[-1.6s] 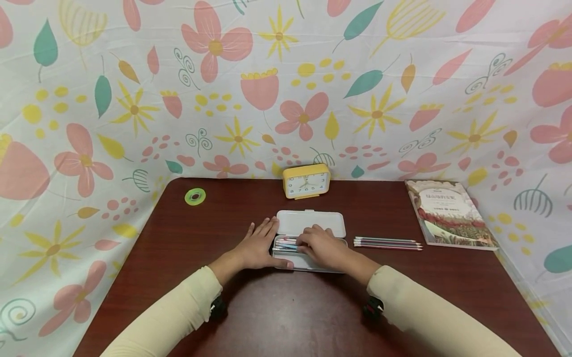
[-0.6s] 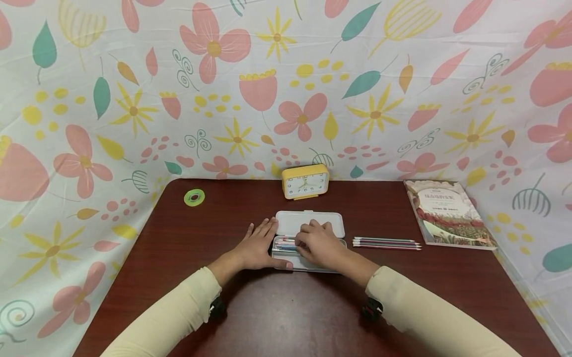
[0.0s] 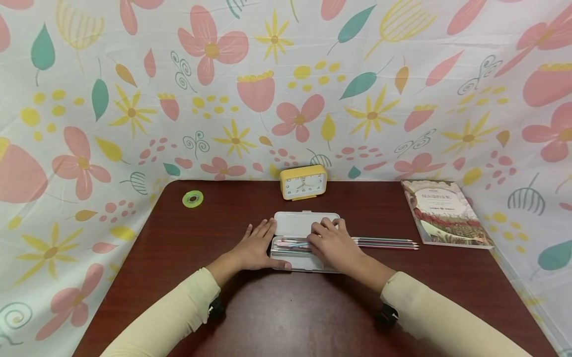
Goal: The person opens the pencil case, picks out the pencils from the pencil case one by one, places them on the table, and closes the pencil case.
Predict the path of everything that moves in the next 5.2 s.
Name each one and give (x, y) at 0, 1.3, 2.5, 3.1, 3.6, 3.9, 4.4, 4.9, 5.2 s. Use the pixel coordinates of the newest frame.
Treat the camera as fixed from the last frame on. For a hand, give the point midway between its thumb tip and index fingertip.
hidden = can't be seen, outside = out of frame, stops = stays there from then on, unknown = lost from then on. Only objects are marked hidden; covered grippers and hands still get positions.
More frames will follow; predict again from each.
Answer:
light blue striped pencil: (313, 245) (383, 244) (387, 250) stops
right hand: (319, 244) (380, 246) (382, 252) (350, 249) (334, 252) (333, 252) (331, 252) (327, 251) (321, 247)

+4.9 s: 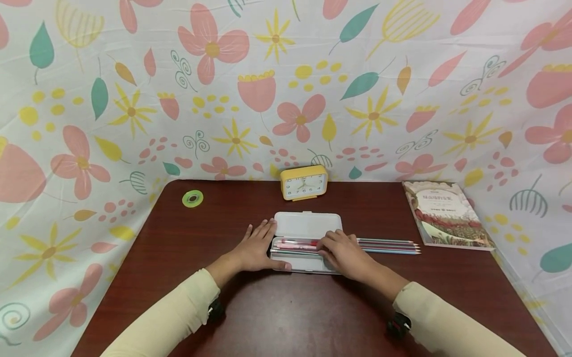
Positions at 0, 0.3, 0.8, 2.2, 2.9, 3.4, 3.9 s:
red striped pencil: (306, 253) (306, 253) (305, 251) (330, 240) (367, 241) (384, 250) (389, 253)
right hand: (328, 253) (321, 248) (304, 248) (326, 243) (364, 243) (380, 249) (385, 252)

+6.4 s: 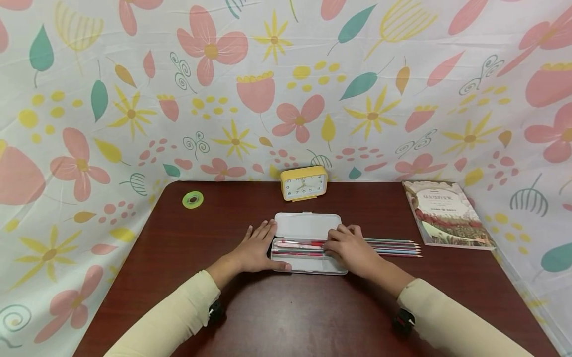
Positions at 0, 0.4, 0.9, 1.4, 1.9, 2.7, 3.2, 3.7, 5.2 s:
green striped pencil: (306, 251) (306, 251) (306, 251) (306, 249) (307, 247) (306, 246) (308, 242) (321, 241) (389, 258)
right hand: (334, 253) (336, 253) (336, 252) (331, 247) (314, 248) (303, 249) (308, 247) (323, 244) (385, 257)

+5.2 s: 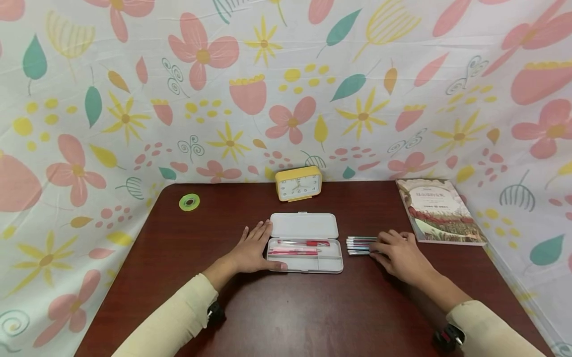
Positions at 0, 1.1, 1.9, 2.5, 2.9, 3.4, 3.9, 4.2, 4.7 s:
white pencil case: (305, 244) (305, 244) (305, 244) (305, 244) (305, 244) (304, 243) (304, 251) (302, 253) (303, 256)
right hand: (379, 255) (361, 249) (319, 257) (318, 255) (330, 219) (330, 213) (329, 235) (323, 251) (322, 255)

